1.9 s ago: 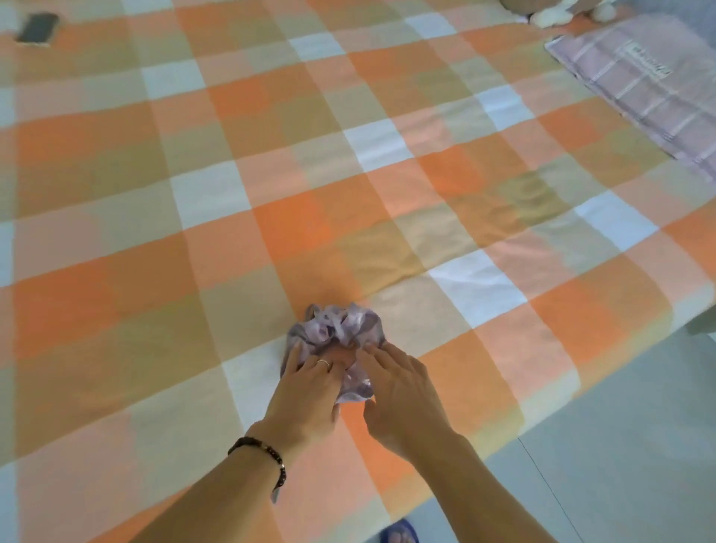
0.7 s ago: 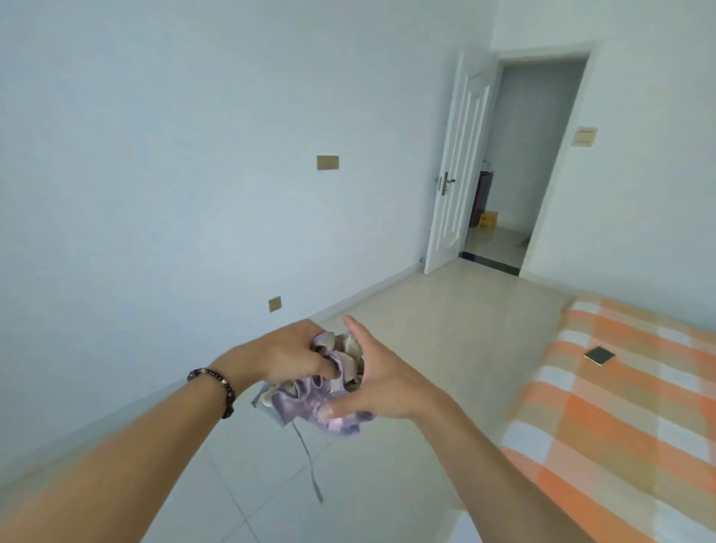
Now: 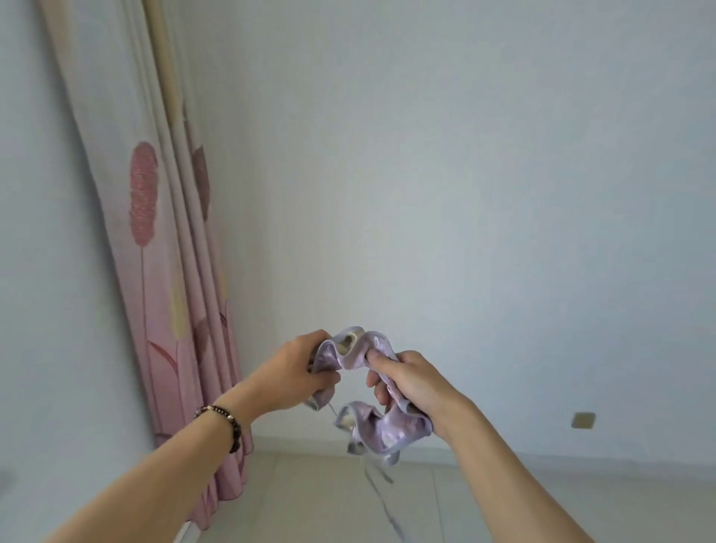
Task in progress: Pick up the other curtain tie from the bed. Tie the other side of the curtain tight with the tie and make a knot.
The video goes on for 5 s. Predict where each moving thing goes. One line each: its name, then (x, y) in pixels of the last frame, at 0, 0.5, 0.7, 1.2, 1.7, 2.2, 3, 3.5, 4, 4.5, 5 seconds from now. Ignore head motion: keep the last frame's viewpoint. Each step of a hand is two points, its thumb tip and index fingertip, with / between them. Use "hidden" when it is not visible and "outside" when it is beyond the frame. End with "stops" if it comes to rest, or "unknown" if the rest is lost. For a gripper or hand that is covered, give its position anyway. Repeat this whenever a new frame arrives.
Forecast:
lilac ruffled curtain tie: (375, 409) (226, 271) (222, 240) (226, 194) (200, 168) (214, 171) (225, 167) (216, 191) (203, 188) (193, 174) (183, 180)
pink and white patterned curtain: (168, 252) (168, 252) (168, 252) (184, 142) (187, 137) (175, 134) (185, 137) (182, 139) (170, 136) (170, 135) (175, 143)
left hand: (332, 375)/(330, 362) (191, 278)/(184, 259) (168, 251)/(153, 227) (187, 209)/(154, 194) (192, 203)/(187, 183) (185, 173)/(141, 156) (202, 159)/(198, 159) (187, 175)/(184, 171) (183, 179)/(180, 168) (172, 174)/(167, 179) (179, 180)/(180, 181)
right hand: (367, 352)/(371, 385) (231, 254)/(230, 267) (222, 227)/(224, 238) (220, 196)/(218, 203) (178, 175)/(179, 176) (194, 180)/(192, 177) (207, 178)/(204, 175) (209, 183)/(205, 189) (181, 175)/(179, 177) (197, 187)/(196, 180) (162, 191)/(173, 185)

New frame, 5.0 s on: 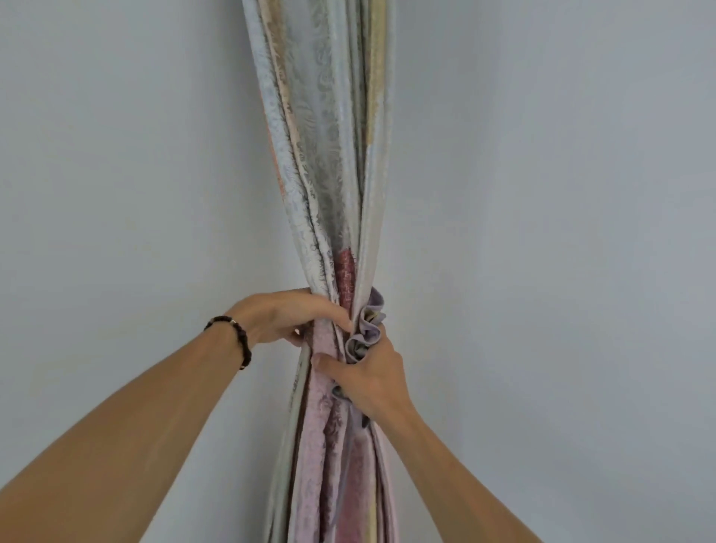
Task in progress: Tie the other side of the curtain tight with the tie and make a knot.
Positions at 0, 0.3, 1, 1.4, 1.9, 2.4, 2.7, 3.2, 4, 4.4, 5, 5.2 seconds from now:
lilac ruffled curtain tie: (367, 327) (363, 334) (382, 336) (382, 334) (376, 329) (386, 324) (410, 332) (436, 349) (412, 340) (281, 343) (252, 342) (256, 338)
pink and white patterned curtain: (339, 269) (332, 264) (352, 270) (356, 276) (342, 279) (347, 282) (368, 289) (383, 294) (367, 301) (297, 295) stops
left hand: (357, 334)/(360, 329) (339, 354)/(352, 335) (312, 330)/(327, 324) (311, 323)/(300, 310) (302, 349)/(294, 355) (336, 358)/(350, 376) (366, 357)/(361, 368) (396, 369)/(392, 365) (367, 375)/(372, 379) (334, 364)/(332, 375) (312, 362)/(316, 368) (321, 362)/(305, 374)
right hand: (315, 356)/(344, 335) (322, 358)/(329, 347) (337, 365)/(335, 337) (333, 359)/(335, 332) (325, 356)/(329, 334) (341, 353)/(348, 351) (398, 353)/(394, 364) (391, 391)/(386, 406) (385, 378)/(360, 369) (350, 344)/(331, 347) (319, 343)/(308, 344) (339, 368)/(326, 342)

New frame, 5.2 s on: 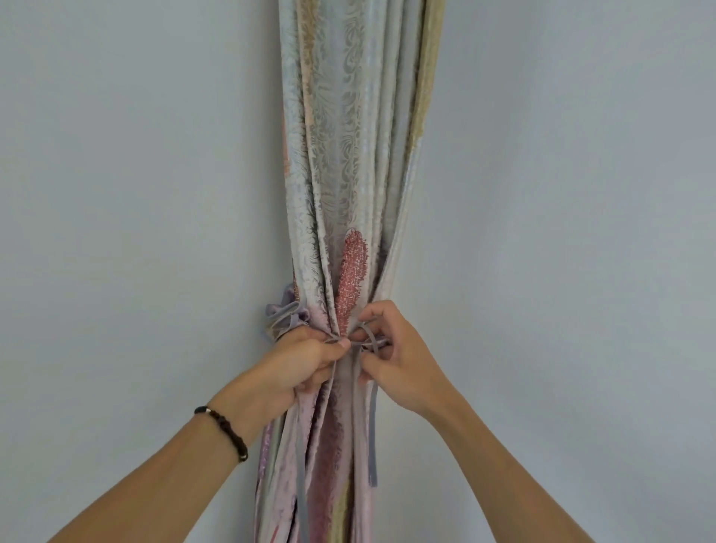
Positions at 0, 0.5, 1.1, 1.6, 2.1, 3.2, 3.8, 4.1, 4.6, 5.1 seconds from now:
lilac ruffled curtain tie: (288, 313) (303, 316) (412, 337) (415, 326) (356, 339) (346, 343) (327, 334) (326, 333) (321, 329) (327, 331)
left hand: (348, 344)/(333, 354) (363, 346)/(338, 341) (388, 335)/(383, 333) (382, 346)/(362, 341) (332, 328)/(329, 359) (350, 348)/(358, 358) (334, 335)/(340, 342) (336, 336)/(329, 335) (316, 327)/(318, 327) (313, 318)/(318, 328)
right hand: (366, 352)/(356, 325) (374, 350)/(367, 339) (439, 411)/(495, 419) (383, 362)/(384, 356) (380, 346)/(379, 364) (347, 327)/(342, 343) (340, 331)/(341, 335) (333, 340)/(333, 343) (331, 331)/(326, 324) (335, 320)/(325, 329)

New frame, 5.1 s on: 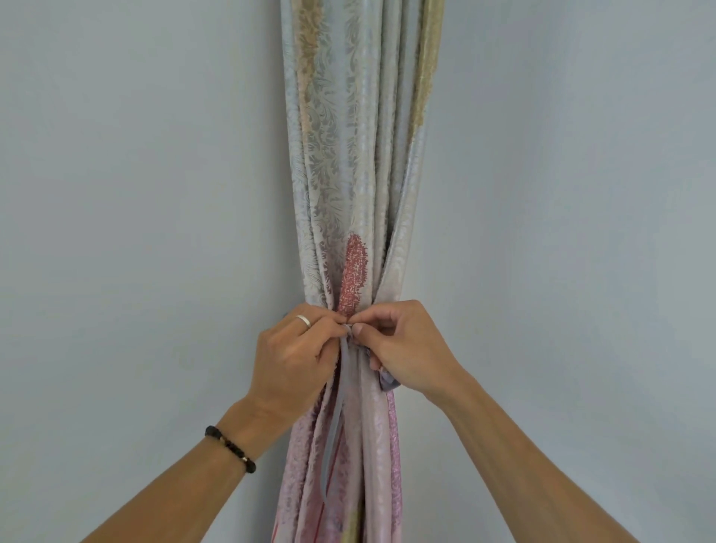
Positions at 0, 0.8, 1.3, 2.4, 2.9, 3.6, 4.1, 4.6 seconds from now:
lilac ruffled curtain tie: (348, 333) (362, 340) (374, 342) (349, 329) (351, 322) (350, 328) (339, 337) (352, 338)
left hand: (333, 321)/(339, 330) (318, 375)/(340, 380) (360, 364)/(364, 356) (344, 322)/(353, 341) (348, 324)/(344, 328) (338, 323)/(334, 336) (328, 334)/(335, 329) (340, 339)/(342, 338)
right hand: (355, 321)/(345, 331) (401, 318)/(388, 329) (402, 322)/(391, 333) (355, 321)/(339, 319) (361, 316)/(363, 326) (361, 317)/(343, 318) (347, 320)/(338, 330) (375, 328)/(362, 318)

